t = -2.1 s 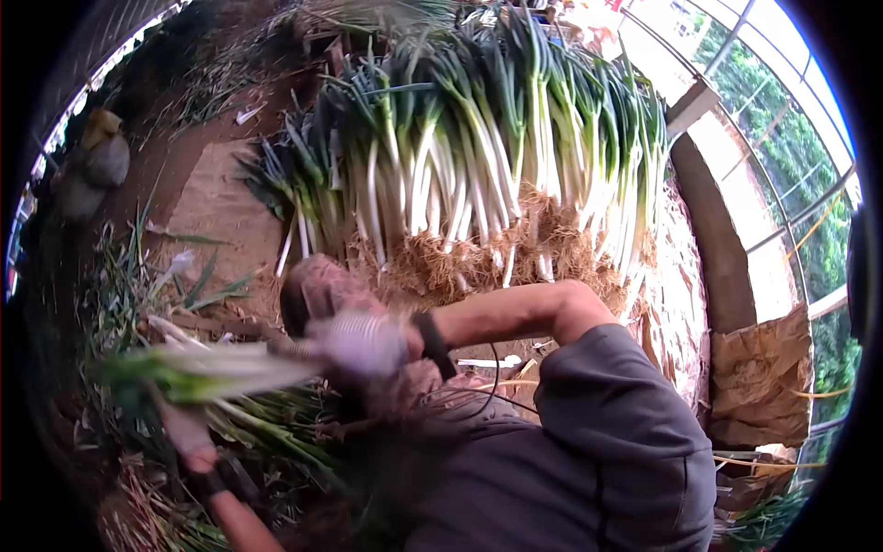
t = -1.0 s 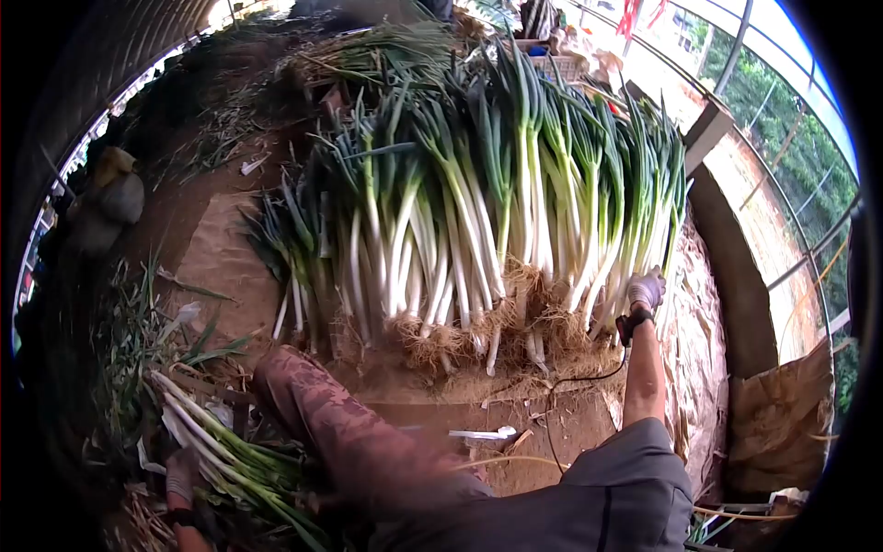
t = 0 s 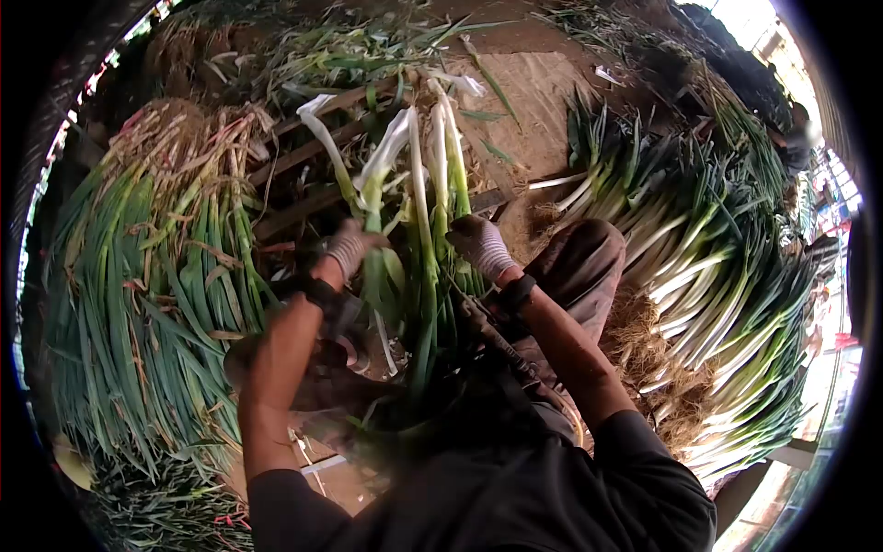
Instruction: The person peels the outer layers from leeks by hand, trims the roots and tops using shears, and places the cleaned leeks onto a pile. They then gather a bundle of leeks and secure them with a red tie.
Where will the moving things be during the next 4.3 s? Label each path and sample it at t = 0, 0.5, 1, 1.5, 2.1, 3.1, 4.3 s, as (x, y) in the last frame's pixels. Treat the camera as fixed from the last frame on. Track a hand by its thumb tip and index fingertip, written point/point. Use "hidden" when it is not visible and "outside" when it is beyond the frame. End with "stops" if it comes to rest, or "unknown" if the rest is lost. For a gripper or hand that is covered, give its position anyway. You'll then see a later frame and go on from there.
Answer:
bunch of three leeks: (429, 241) (421, 236) (378, 221) (373, 216) (366, 221) (347, 223) (334, 219)
left hand: (382, 239)/(372, 227) (405, 230)/(401, 226) (392, 213)/(384, 217) (384, 213)/(374, 213) (388, 221)/(373, 214) (361, 204)/(350, 208) (350, 222)/(341, 218)
right hand: (448, 235)/(452, 228) (413, 215)/(430, 211) (403, 174)/(420, 175) (398, 145)/(411, 147) (375, 136)/(381, 137) outside outside

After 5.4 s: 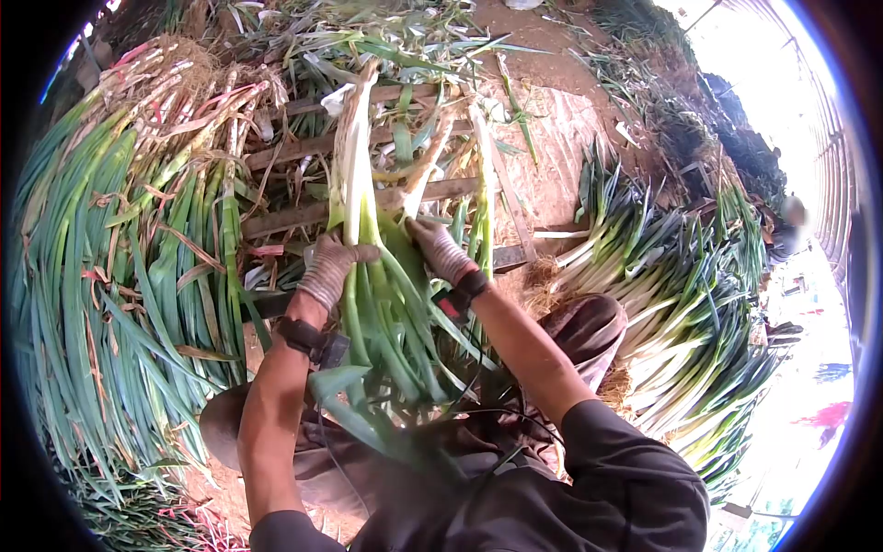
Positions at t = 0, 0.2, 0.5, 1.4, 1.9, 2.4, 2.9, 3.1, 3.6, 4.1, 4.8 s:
bunch of three leeks: (362, 241) (329, 220) (342, 233) (394, 281) (356, 265) (397, 267) (421, 285) (422, 300) (468, 337) (472, 338) (520, 318)
peeled leek skins: hidden hidden hidden hidden hidden hidden hidden (382, 216) (159, 117) (375, 250) (347, 332)
left hand: (374, 254)/(368, 236) (349, 233)/(342, 214) (360, 255)/(358, 239) (406, 301)/(406, 274) (373, 278)/(363, 256) (401, 291)/(388, 275) (423, 308)/(392, 294) (396, 197)/(349, 147) (137, 38)/(133, 66) (403, 207)/(402, 167) (317, 339)/(321, 333)
right hand: (407, 218)/(400, 223) (458, 149)/(452, 158) (453, 141)/(452, 151) (415, 268)/(410, 269) (447, 272)/(444, 279) (408, 268)/(408, 259) (410, 281)/(423, 256) (407, 307)/(432, 276) (450, 355)/(455, 304) (459, 376)/(450, 315) (507, 333)/(511, 288)

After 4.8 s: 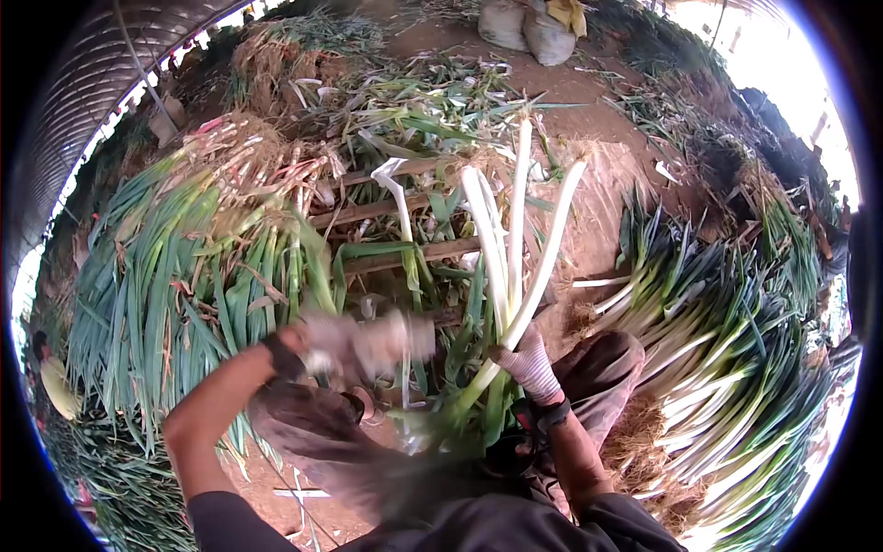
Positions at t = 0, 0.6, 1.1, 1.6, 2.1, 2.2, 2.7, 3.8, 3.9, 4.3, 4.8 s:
bunch of three leeks: (505, 338) (504, 340) (494, 307) (492, 316) (498, 283) (489, 276) (511, 296) (545, 368) (573, 376) (817, 314) (725, 539)
single leek: (502, 269) (502, 269) (502, 269) (502, 269) (502, 269) (502, 269) (502, 269) (502, 269) (502, 269) (502, 269) (500, 309)
peeled leek skins: (366, 342) (421, 78) hidden hidden hidden hidden hidden hidden hidden hidden hidden
left hand: (341, 343)/(346, 342) (466, 178)/(467, 184) (416, 122)/(418, 133) (352, 131)/(344, 129) (506, 283)/(499, 262) (511, 279)/(500, 264) (503, 282)/(506, 276) (549, 367)/(558, 342) (577, 388)/(587, 358) (630, 220)/(612, 167) (499, 348)/(495, 346)
right hand: (491, 350)/(499, 314) (490, 358)/(496, 320) (481, 330)/(498, 308) (483, 347)/(504, 323) (470, 312)/(500, 292) (467, 310)/(498, 289) (515, 292)/(518, 273) (626, 296)/(619, 281) (649, 319)/(655, 307) unknown

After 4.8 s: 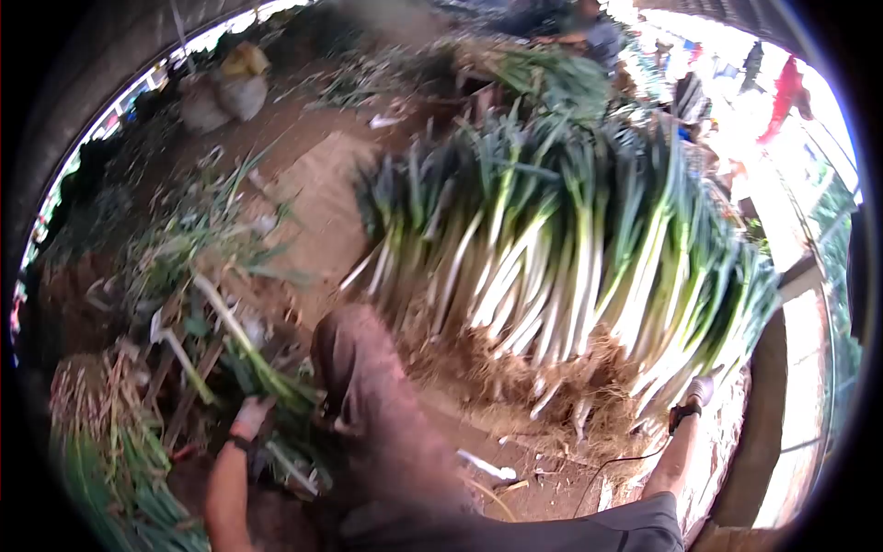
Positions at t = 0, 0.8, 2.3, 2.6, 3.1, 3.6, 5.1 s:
single leek: (262, 370) (244, 382) (201, 372) (197, 370) (118, 357) (392, 147) hidden
leek skin with long green leaf: hidden hidden (107, 387) (183, 375) hidden hidden (112, 434)
left hand: (272, 401)/(274, 401) (262, 404)/(260, 404) (58, 381)/(59, 378) (165, 381)/(152, 358) (120, 329)/(125, 323) (173, 233)/(161, 184) (189, 525)/(192, 516)
right hand: (693, 389)/(715, 369) (471, 287)/(466, 271) (208, 394)/(211, 393) (198, 388)/(198, 381) (158, 338)/(123, 292) (529, 199)/(518, 166) (268, 331)/(263, 307)

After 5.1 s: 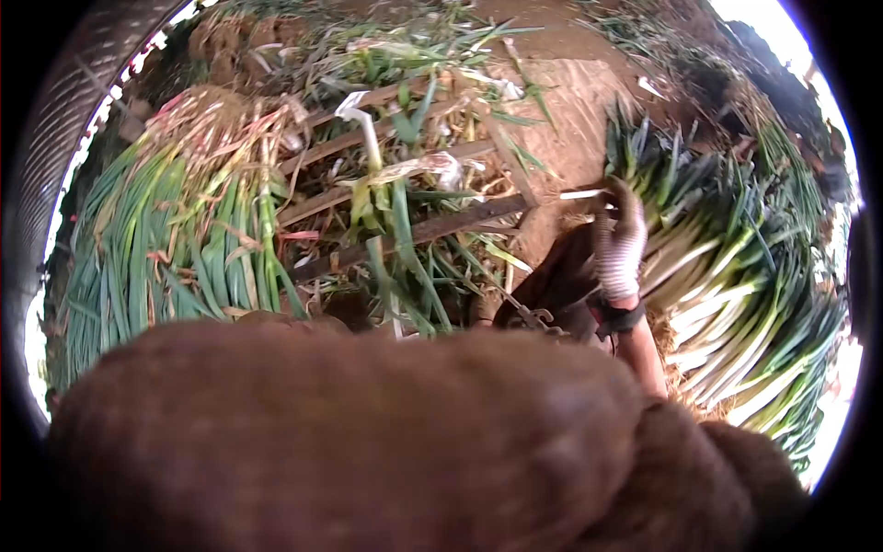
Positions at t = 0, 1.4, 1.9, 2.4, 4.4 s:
bundle of unpeeled leeks: (246, 235) (246, 235) (246, 235) (246, 235) (223, 251)
left hand: (589, 457)/(622, 442) (345, 272)/(331, 279) (400, 308)/(376, 305) (388, 309)/(372, 307) (229, 306)/(199, 293)
right hand: (598, 208)/(612, 184) (354, 74)/(363, 70) (441, 282)/(448, 285) (453, 234)/(462, 234) (274, 227)/(292, 223)

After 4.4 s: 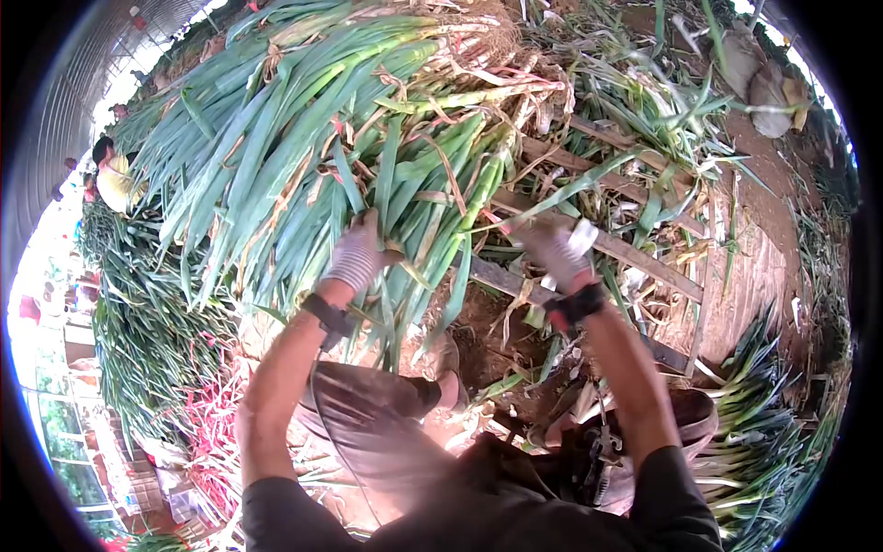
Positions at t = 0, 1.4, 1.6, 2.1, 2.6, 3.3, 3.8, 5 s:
bundle of unpeeled leeks: (435, 193) (512, 197) (554, 236) (599, 274) (586, 266) (584, 267) (579, 259) (586, 252)
red tie: (497, 221) (497, 221) (497, 221) (497, 221) (497, 221) (497, 221) (466, 191) (586, 105)
left hand: (397, 254)/(368, 209) (504, 276)/(484, 237) (564, 327)/(550, 288) (542, 329)/(535, 316) (524, 250)/(492, 191) (561, 235)/(541, 208) (484, 198)/(475, 205) (523, 121)/(518, 124)
right hand: (515, 224)/(527, 230) (532, 244)/(526, 238) (594, 296)/(584, 288) (650, 340)/(634, 332) (639, 342)/(642, 332) (644, 312)/(645, 316) (655, 313)/(653, 321) (665, 300)/(660, 307)

